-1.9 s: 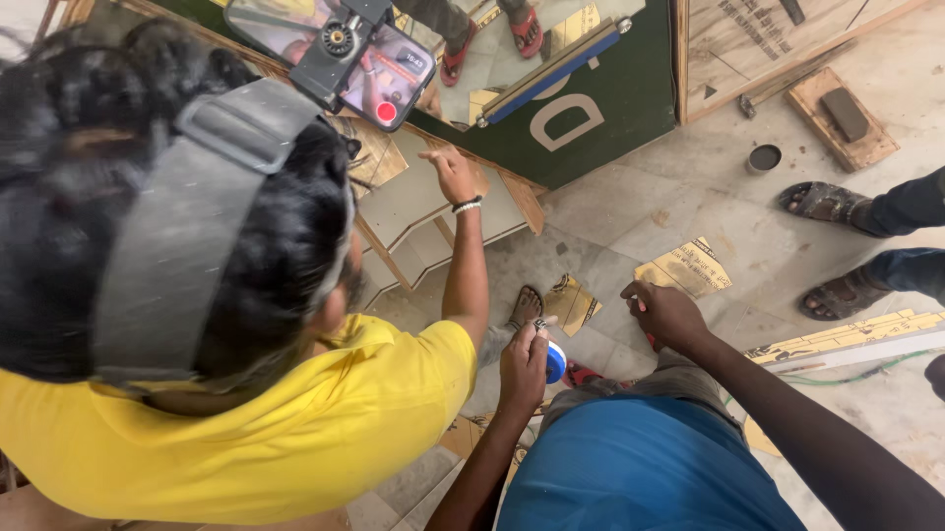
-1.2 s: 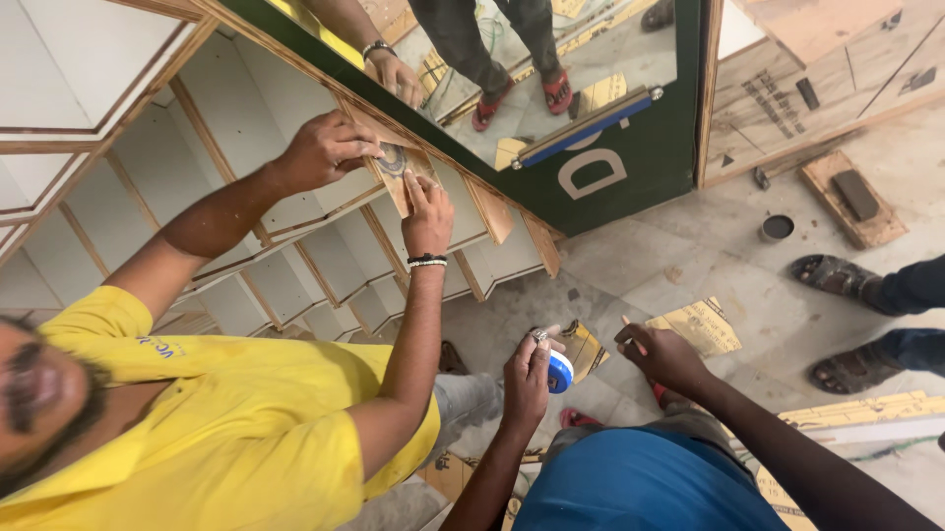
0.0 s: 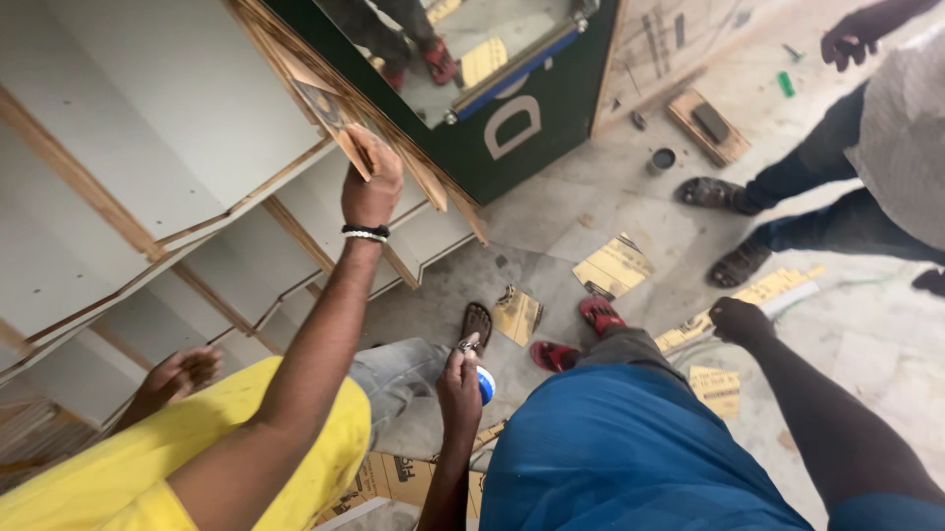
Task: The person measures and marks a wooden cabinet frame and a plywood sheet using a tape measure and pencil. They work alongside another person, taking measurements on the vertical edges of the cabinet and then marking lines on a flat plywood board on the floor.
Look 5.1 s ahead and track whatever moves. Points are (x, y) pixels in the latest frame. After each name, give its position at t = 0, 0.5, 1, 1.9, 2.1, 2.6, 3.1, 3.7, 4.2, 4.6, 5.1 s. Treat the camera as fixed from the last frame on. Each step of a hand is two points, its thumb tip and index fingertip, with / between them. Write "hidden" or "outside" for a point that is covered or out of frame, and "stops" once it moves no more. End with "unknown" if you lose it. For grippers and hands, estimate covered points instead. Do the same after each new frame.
blue round tape measure: (483, 385) (467, 383) (468, 372) (549, 267) (558, 258) (570, 250) (570, 246) (565, 260) (545, 252) (513, 252) (473, 262)
short pencil with pink end: (563, 266) (566, 263) (570, 260) (530, 201) (534, 192) (570, 113) (582, 119) (580, 136) (578, 129) (579, 134) (599, 139)
left hand: (468, 358)/(473, 339) (449, 353)/(460, 341) (449, 341)/(457, 324) (529, 226)/(511, 215) (536, 222)/(520, 215) (546, 212)/(547, 220) (544, 213)/(545, 217) (541, 223)/(538, 224) (516, 220)/(518, 229) (476, 227)/(481, 231) (432, 241)/(433, 243)
right hand: (700, 317)/(704, 317) (647, 301)/(641, 296) (560, 273)/(572, 273) (525, 226)/(514, 221) (530, 216)/(525, 217) (536, 111)/(529, 117) (547, 121)/(537, 122) (547, 142)/(546, 145) (566, 144)/(556, 146) (572, 145)/(562, 147) (592, 146)/(592, 150)

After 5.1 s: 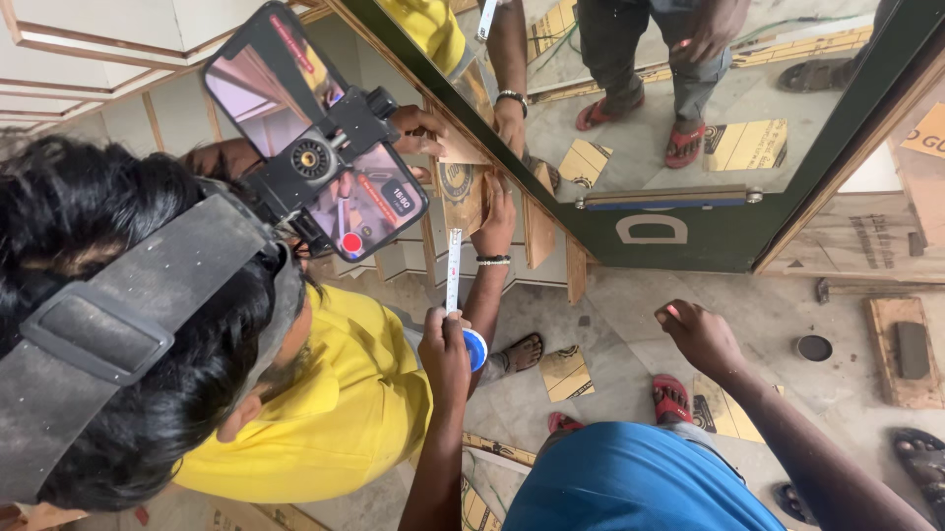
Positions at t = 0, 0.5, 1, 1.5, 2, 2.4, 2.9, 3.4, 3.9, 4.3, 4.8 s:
blue round tape measure: (471, 350) (478, 351) (486, 354) (492, 357) (489, 355) (484, 339) (509, 352) (493, 336) (528, 346) (501, 364) (482, 315)
short pencil with pink end: (676, 314) (683, 327) (680, 331) (677, 330) (675, 330) (677, 333) (669, 343) (667, 344) (537, 256) (509, 202) (579, 251)
left hand: (452, 316)/(455, 316) (461, 317)/(464, 315) (469, 321)/(471, 317) (475, 323)/(478, 322) (472, 320)/(475, 321) (465, 303)/(470, 310) (495, 315)/(494, 322) (477, 300)/(480, 310) (512, 303)/(516, 307) (482, 326)/(485, 334) (458, 283)/(457, 288)
right hand: (662, 317)/(666, 318) (669, 332)/(673, 331) (669, 333)/(673, 332) (665, 333)/(668, 332) (663, 333)/(666, 331) (665, 336)/(668, 335) (656, 345)/(664, 346) (655, 346)/(662, 347) (510, 265)/(523, 274) (489, 212)/(493, 216) (559, 254)/(562, 262)

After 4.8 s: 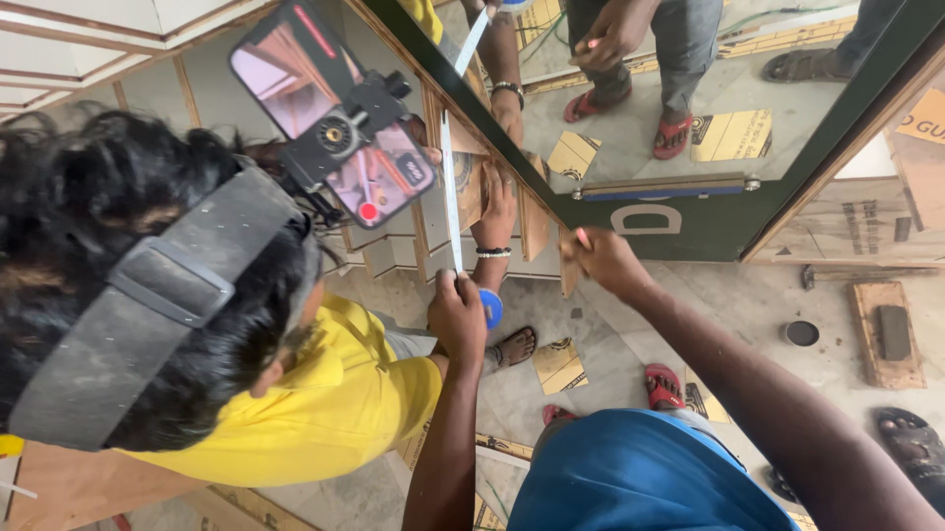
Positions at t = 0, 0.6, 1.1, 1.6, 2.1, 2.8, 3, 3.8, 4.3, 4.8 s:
blue round tape measure: (487, 308) (492, 294) (488, 285) (485, 277) (476, 299) (486, 297) (487, 296) (489, 295) (485, 296) (458, 313)
short pencil with pink end: (583, 240) (533, 206) (593, 244) (580, 256) (545, 264) (479, 151) (488, 133) (482, 149) (478, 166) (469, 171)
right hand: (563, 244)/(566, 252) (523, 204)/(520, 211) (583, 245)/(581, 251) (567, 273)/(580, 273) (525, 234)/(530, 245) (461, 154)/(467, 142) (488, 116)/(480, 120) (471, 142)/(468, 132) (462, 173)/(464, 145) (447, 194)/(459, 149)

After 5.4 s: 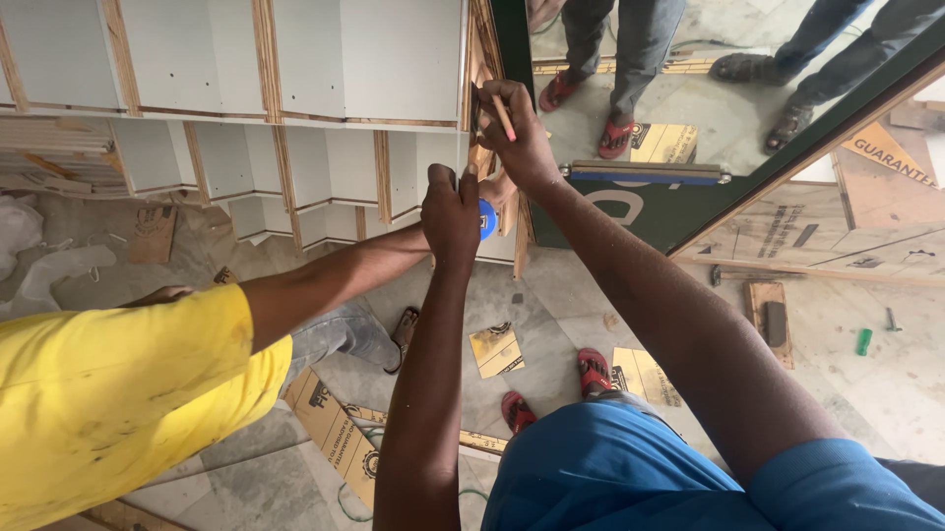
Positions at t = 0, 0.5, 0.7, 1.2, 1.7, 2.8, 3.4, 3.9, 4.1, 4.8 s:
blue round tape measure: (484, 220) (493, 210) (495, 210) (491, 212) (485, 213) (482, 219) (482, 217) (477, 207) (472, 207) (465, 192)
short pencil with pink end: (503, 117) (542, 157) (519, 159) (500, 147) (501, 142) (507, 148) (508, 142) (508, 146) (506, 140) (505, 132)
small printed plywood piece: (483, 148) (482, 137) (480, 140) (477, 142) (477, 134) (481, 143) (481, 140) (477, 131) (478, 121) (478, 111)
left hand: (471, 169)/(454, 185) (473, 165)/(463, 173) (473, 167)/(464, 175) (471, 168)/(461, 180) (473, 163)/(456, 177) (472, 172)/(462, 128) (472, 174)/(470, 118) (469, 154)/(465, 104) (473, 158)/(467, 106) (473, 142)/(468, 95)
right hand: (484, 123)/(488, 89) (524, 147)/(526, 137) (505, 151)/(509, 137) (489, 139)/(495, 122) (489, 138)/(495, 123) (492, 145)/(495, 124) (494, 132)/(496, 121) (495, 134)/(496, 128) (493, 127)/(493, 126) (492, 121)/(494, 125)

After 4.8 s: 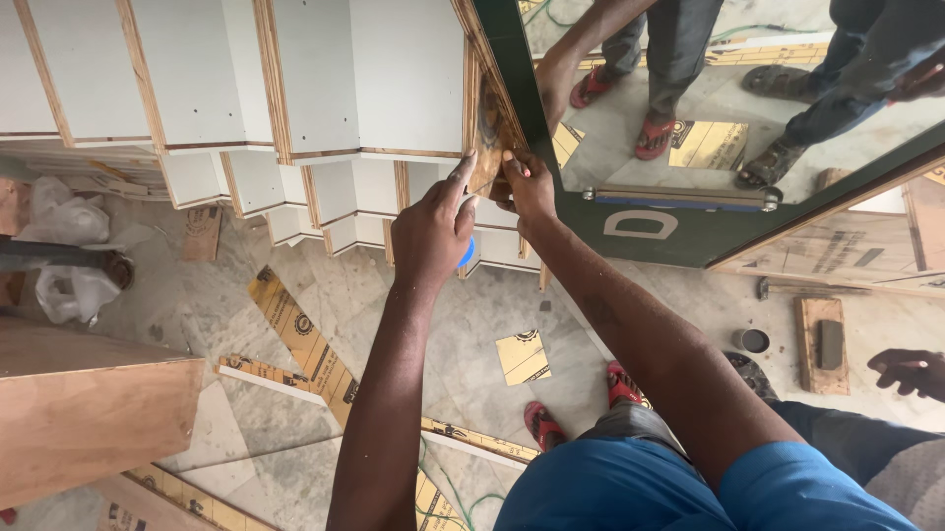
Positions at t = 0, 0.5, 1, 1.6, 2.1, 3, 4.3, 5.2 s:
blue round tape measure: (467, 251) (476, 239) (473, 243) hidden hidden (474, 329) (470, 445) (476, 439)
short pencil with pink end: (520, 165) (516, 165) (522, 168) (545, 228) (541, 263) hidden hidden (596, 370)
small printed plywood piece: (489, 148) (487, 143) (487, 138) (494, 143) (492, 153) hidden (494, 170) (494, 170)
left hand: (476, 197)/(469, 151) (472, 187)/(467, 149) (478, 189)/(479, 134) (478, 185)/(480, 133) (485, 207)/(480, 160) (479, 292)/(478, 256) (482, 408)/(480, 410) (489, 412)/(495, 402)
right hand: (506, 155)/(508, 157) (506, 152)/(508, 153) (505, 149)/(509, 149) (532, 222)/(524, 214) (525, 258)/(523, 255) (484, 201)/(483, 203) (454, 186)/(457, 183) (444, 179)/(441, 175)

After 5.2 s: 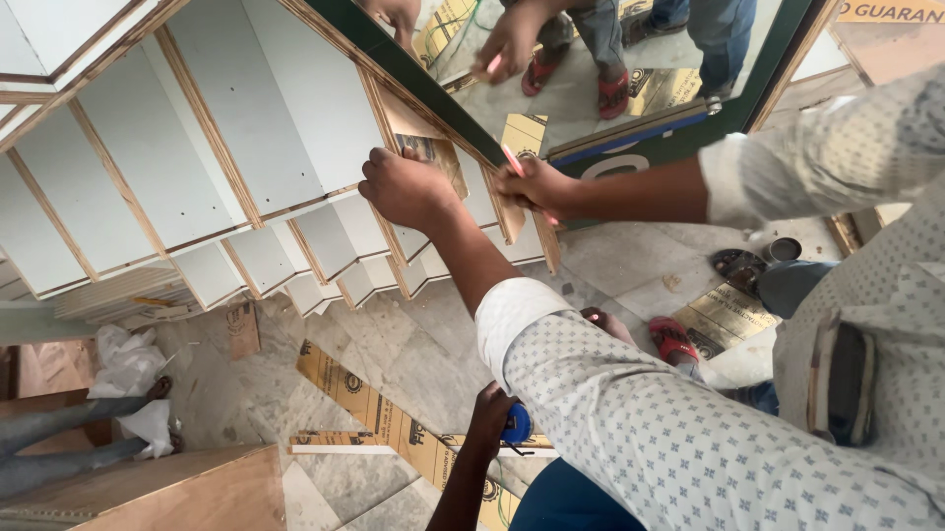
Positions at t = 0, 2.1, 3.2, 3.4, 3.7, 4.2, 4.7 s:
blue round tape measure: (514, 423) (511, 426) (524, 384) (533, 367) (537, 335) (575, 306) (537, 388)
short pencil with pink end: (594, 316) (582, 312) (544, 371) (552, 355) (558, 324) (599, 298) (555, 406)
left hand: (517, 393)/(522, 383) (508, 393)/(510, 398) (512, 374)/(509, 357) (517, 358)/(515, 342) (479, 318)/(484, 321) (400, 214)/(413, 216) (444, 262)/(446, 273)
right hand: (391, 189)/(388, 186) (544, 282)/(539, 287) (522, 388)/(526, 367) (531, 372)/(536, 349) (538, 345)/(543, 322) (568, 317)/(584, 301) (529, 394)/(555, 383)

